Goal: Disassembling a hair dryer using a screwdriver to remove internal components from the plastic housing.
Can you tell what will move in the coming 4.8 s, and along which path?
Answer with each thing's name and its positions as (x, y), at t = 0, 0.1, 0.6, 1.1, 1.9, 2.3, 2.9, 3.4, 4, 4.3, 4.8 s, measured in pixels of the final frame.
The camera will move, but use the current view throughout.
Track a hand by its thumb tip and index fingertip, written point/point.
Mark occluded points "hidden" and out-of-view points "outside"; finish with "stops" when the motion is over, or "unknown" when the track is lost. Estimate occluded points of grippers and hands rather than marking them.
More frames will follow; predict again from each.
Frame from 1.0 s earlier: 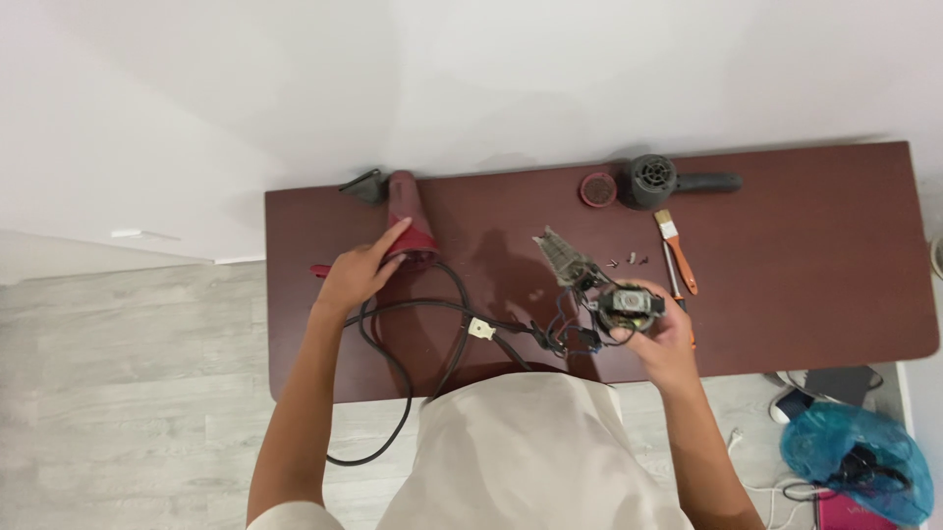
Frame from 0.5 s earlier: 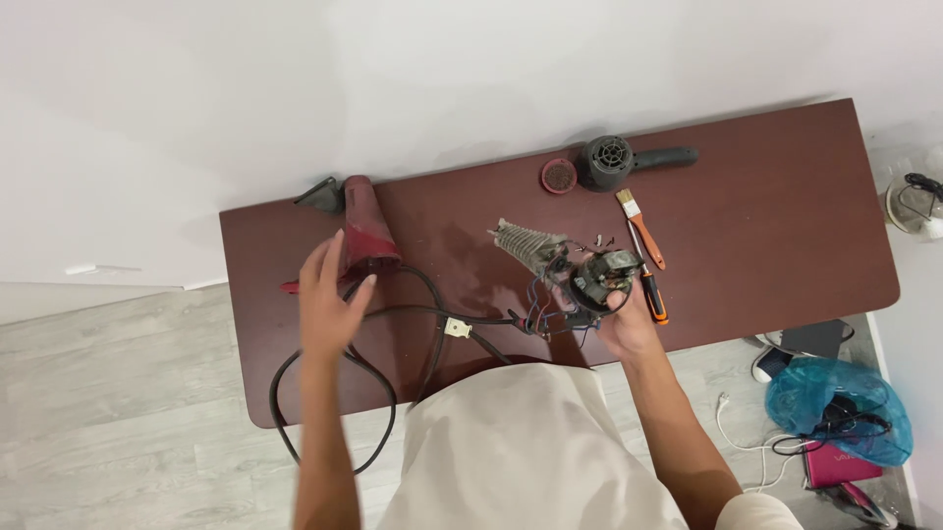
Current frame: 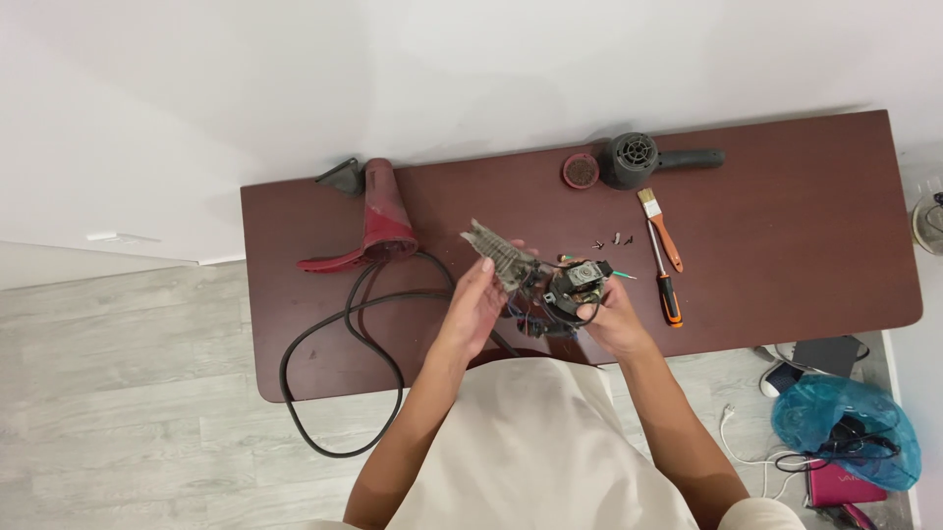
hair dryer motor and heating element assembly: (545, 280) (542, 276) (529, 281) (528, 295) (523, 290) (527, 284) (535, 288) (526, 289) (524, 276) stops
left hand: (493, 259)/(521, 240) (484, 261)/(496, 238) (473, 257)/(482, 228) (462, 255)/(503, 247) (457, 263)/(474, 231) (488, 283)/(478, 236) (520, 301)/(501, 252) (471, 267)/(467, 231) (514, 291)/(483, 249) (518, 304)/(487, 247) (521, 299)/(484, 244)
right hand: (574, 314)/(565, 267) (570, 309)/(562, 264) (561, 326)/(557, 271) (549, 344)/(548, 280) (555, 340)/(555, 283) (560, 325)/(566, 268) (558, 323)/(563, 267) (549, 348)/(546, 285) (547, 319)/(545, 271) (566, 271)/(531, 262) (577, 268)/(529, 278)

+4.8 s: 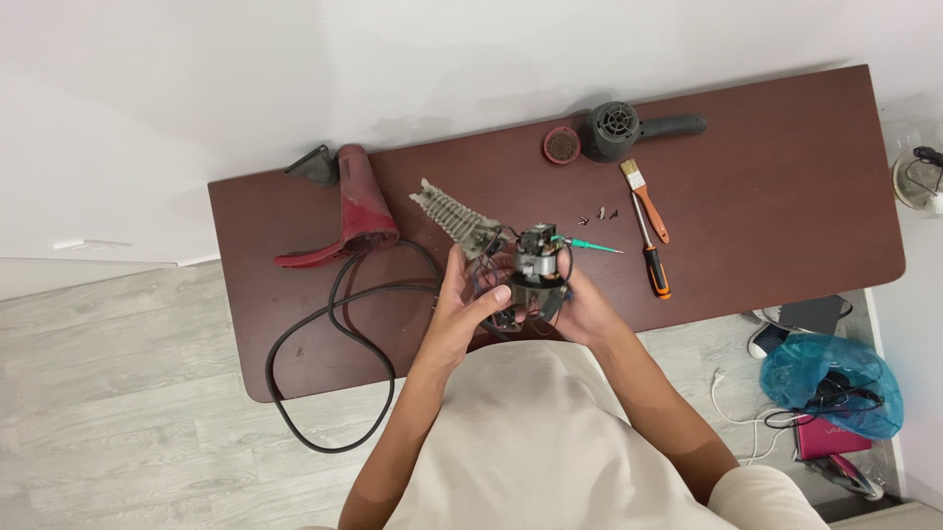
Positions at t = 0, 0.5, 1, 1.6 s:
hair dryer motor and heating element assembly: (510, 258) (509, 256) (505, 260) (475, 233)
left hand: (506, 285)/(465, 230) (516, 289)/(474, 223) (535, 285)/(466, 231) (444, 203)/(456, 208)
right hand: (562, 249)/(514, 262) (569, 243)/(509, 264) (552, 259)/(509, 263) (497, 262)/(501, 220)

